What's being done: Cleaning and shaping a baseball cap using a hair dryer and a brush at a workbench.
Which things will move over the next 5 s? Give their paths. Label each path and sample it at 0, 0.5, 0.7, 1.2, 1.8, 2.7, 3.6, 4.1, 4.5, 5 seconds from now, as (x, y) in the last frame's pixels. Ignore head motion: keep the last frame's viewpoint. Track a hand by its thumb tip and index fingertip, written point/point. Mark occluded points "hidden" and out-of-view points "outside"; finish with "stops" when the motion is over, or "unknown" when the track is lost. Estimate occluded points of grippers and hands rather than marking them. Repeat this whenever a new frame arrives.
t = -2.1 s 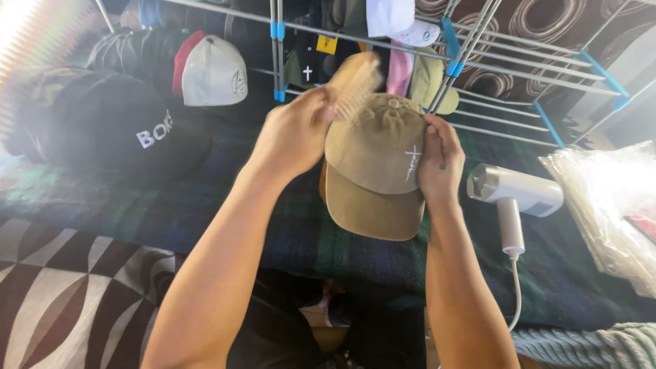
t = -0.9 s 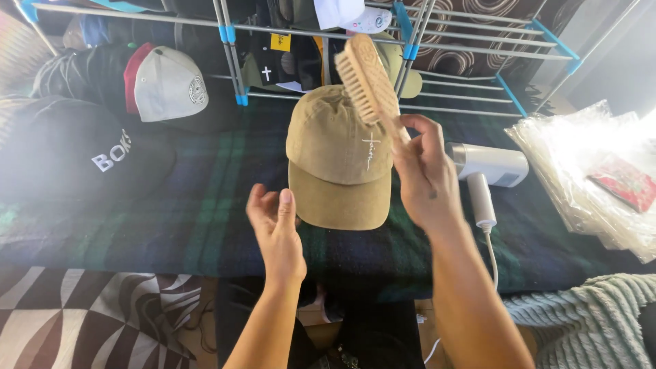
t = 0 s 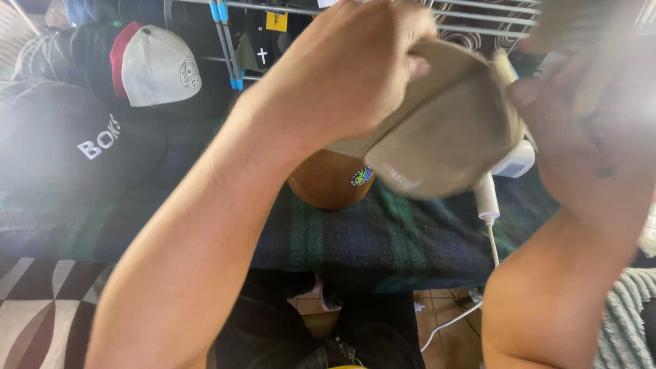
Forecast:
tan baseball cap with white embroidery: (441, 123) (349, 118) (336, 109) (343, 110) (342, 108) (340, 121) (339, 113) (347, 113) (320, 127) (344, 113)
wooden bristle brush: (594, 46) (460, 24) (424, 29) (414, 41) (443, 78) (427, 123) (328, 157) (303, 151) (307, 73) (261, 183)
left hand: (415, 64)/(401, 71) (297, 65)/outside (283, 84)/(278, 58) (286, 93)/(295, 89) (288, 107)/(280, 92) (317, 172)/(290, 139) (326, 211)/(326, 185) (327, 214)/(328, 189) (325, 212)/(322, 177) (323, 221)/(327, 208)
right hand: (524, 77)/(554, 85) (410, 82)/(432, 78) (387, 72)/(409, 77) (390, 81)/(400, 86) (396, 109)/(410, 120) (379, 159)/(400, 169) (360, 189)/(360, 159) (345, 179)/(339, 149) (341, 106)/(332, 76) (312, 199)/(301, 189)

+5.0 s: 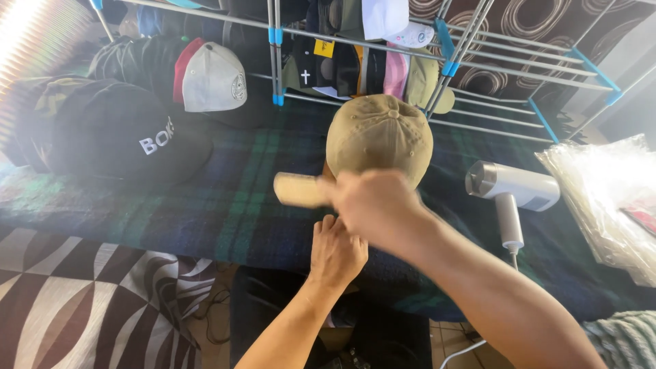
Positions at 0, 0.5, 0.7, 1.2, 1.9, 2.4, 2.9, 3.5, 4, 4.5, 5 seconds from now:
tan baseball cap with white embroidery: (379, 136) (376, 144) (376, 142) (371, 141) (373, 142) (376, 142) (376, 143) (383, 124) (424, 133) (398, 157) (501, 205)
wooden bristle brush: (313, 192) (434, 89) (461, 142) (449, 178) (465, 111) (458, 169) (473, 182) stops
left hand: (352, 236)/(356, 223) (359, 229)/(362, 193) (359, 227)/(362, 192) (356, 227)/(356, 192) (357, 227)/(358, 193) (354, 225)/(356, 194) (307, 140)/(299, 125) (340, 88)/(332, 83) (375, 87)/(380, 85) (369, 244)/(331, 205) (359, 276)/(375, 254)
right hand: (353, 211)/(343, 201) (439, 121)/(440, 109) (466, 162)/(466, 148) (421, 214)/(437, 194) (451, 128)/(454, 114) (451, 177)/(452, 180) (449, 142)/(444, 141) (431, 114)/(431, 107) (511, 116)/(509, 102) (523, 220)/(490, 177) (541, 171)/(535, 104)

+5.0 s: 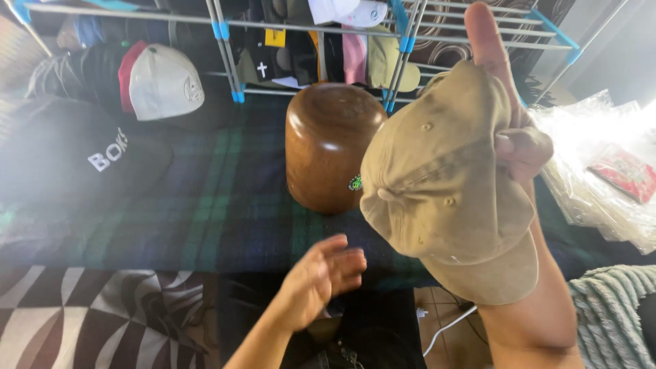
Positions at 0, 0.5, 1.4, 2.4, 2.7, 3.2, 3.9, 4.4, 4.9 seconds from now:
tan baseball cap with white embroidery: (451, 179) (380, 205) (368, 210) (349, 233) (346, 246) (368, 272) (348, 274) (325, 280) (288, 269)
left hand: (326, 267)/(344, 242) (303, 186)/(293, 154) (328, 249)/(304, 164) (306, 205)/(309, 203) (311, 213)/(314, 212) (338, 239)/(342, 224) (297, 191)/(309, 199) (256, 224)/(270, 213) (213, 260)/(222, 242)
right hand: (480, 141)/(472, 72) (456, 140)/(415, 113) (429, 223)/(432, 174) (435, 207)/(423, 157) (395, 215)/(389, 194) (402, 216)/(394, 215) (395, 234)/(383, 184) (373, 241)/(356, 228) (345, 210)/(324, 207)

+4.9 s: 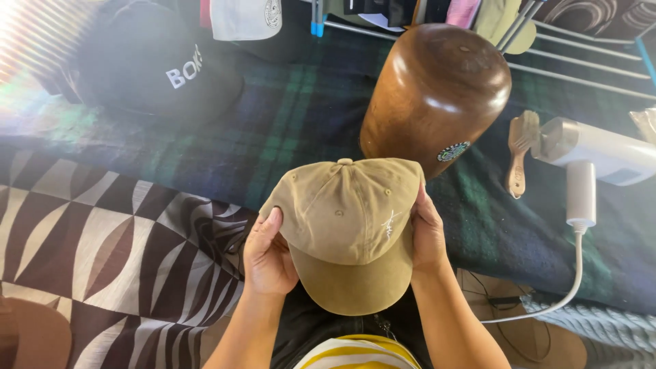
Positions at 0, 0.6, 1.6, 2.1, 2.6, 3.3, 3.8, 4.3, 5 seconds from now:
tan baseball cap with white embroidery: (346, 231) (405, 223) (444, 202) (419, 197) (374, 225) (196, 92) (180, 57) (178, 66) (174, 60)
left hand: (278, 206)/(288, 189) (339, 176)/(341, 166) (434, 171)/(432, 124) (418, 140)/(411, 142) (310, 192)/(312, 191) (133, 61)/(140, 75) (124, 29)/(130, 42) (136, 83)/(138, 87) (118, 77)/(90, 71)
right hand: (421, 183)/(397, 174) (495, 198)/(487, 170) (468, 163)/(462, 145) (488, 196)/(472, 146) (428, 159)/(413, 148) (207, 11)/(190, 10) (216, 5)/(214, 4) (223, 76)/(213, 46) (216, 98)/(209, 49)

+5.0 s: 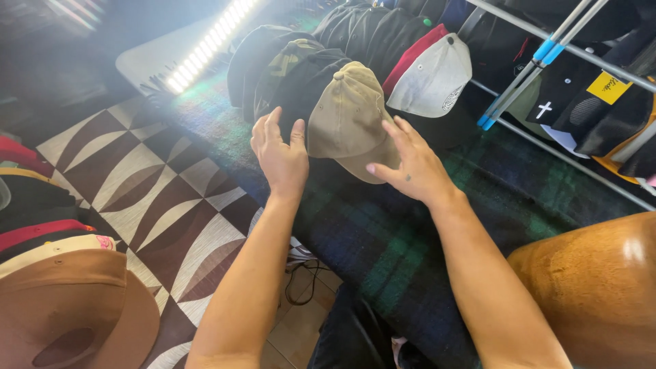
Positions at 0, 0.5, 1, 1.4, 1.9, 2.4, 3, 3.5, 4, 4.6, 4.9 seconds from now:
left hand: (298, 122)/(279, 110) (317, 132)/(305, 129) (308, 146)/(282, 129) (307, 140)/(286, 129) (332, 166)/(313, 157) (332, 159)/(308, 151) (330, 157)/(305, 162) (325, 161)/(317, 159) (336, 133)/(358, 119) (315, 153)/(335, 147) (321, 141)/(307, 120)
right hand: (371, 169)/(385, 121) (355, 132)/(379, 89) (376, 167)/(390, 135) (360, 164)/(378, 135) (353, 177)/(392, 133) (353, 176)/(391, 132) (356, 198)/(379, 146) (388, 179)/(387, 144) (386, 180)/(382, 147) (387, 187)/(376, 153) (384, 193)/(379, 160)

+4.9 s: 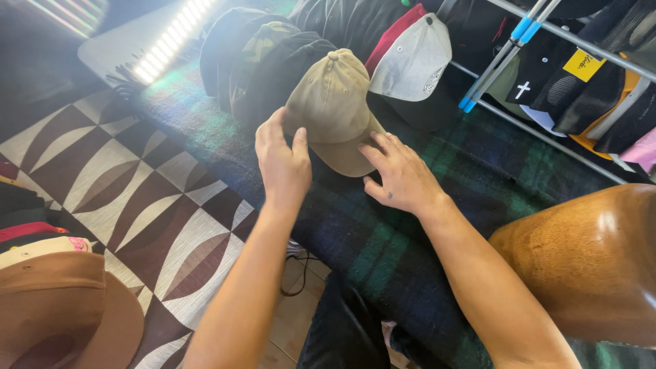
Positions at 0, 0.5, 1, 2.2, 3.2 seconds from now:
left hand: (299, 131)/(284, 109) (276, 130)/(274, 124) (279, 131)/(274, 126) (278, 109)/(297, 77) (328, 57)/(330, 67)
right hand: (366, 181)/(361, 147) (375, 169)/(376, 138) (366, 160)/(370, 136) (369, 123)/(361, 103) (383, 137)/(382, 123)

